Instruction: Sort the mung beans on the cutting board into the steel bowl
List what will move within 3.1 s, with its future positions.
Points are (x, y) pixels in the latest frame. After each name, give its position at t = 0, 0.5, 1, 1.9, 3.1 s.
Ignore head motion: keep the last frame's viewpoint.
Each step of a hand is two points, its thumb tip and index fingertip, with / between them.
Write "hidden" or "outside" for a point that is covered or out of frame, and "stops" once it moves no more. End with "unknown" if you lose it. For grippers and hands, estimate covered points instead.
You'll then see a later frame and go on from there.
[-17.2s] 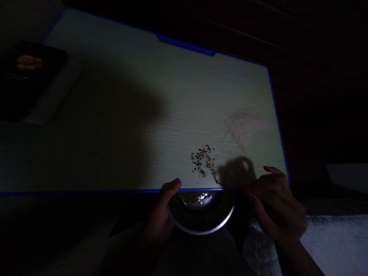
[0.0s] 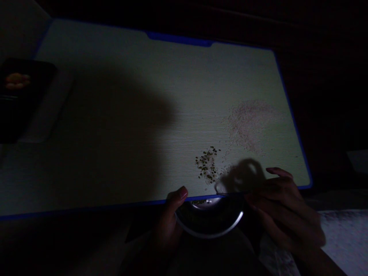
small thin spoon: (233, 192) (229, 192) (239, 175) (247, 143) (233, 180)
right hand: (254, 205)/(249, 204) (251, 207)/(245, 205) (257, 186)/(254, 183) (263, 155)/(257, 148) (247, 182)/(236, 176)

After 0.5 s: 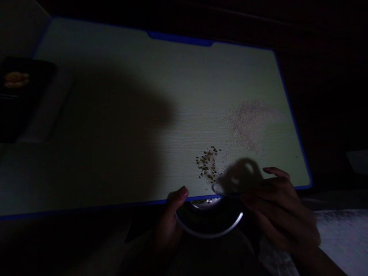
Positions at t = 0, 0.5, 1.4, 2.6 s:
small thin spoon: (230, 192) (240, 175) (248, 144) (233, 180)
right hand: (252, 207)/(246, 205) (257, 186)/(255, 183) (263, 155)/(258, 148) (248, 182)/(236, 176)

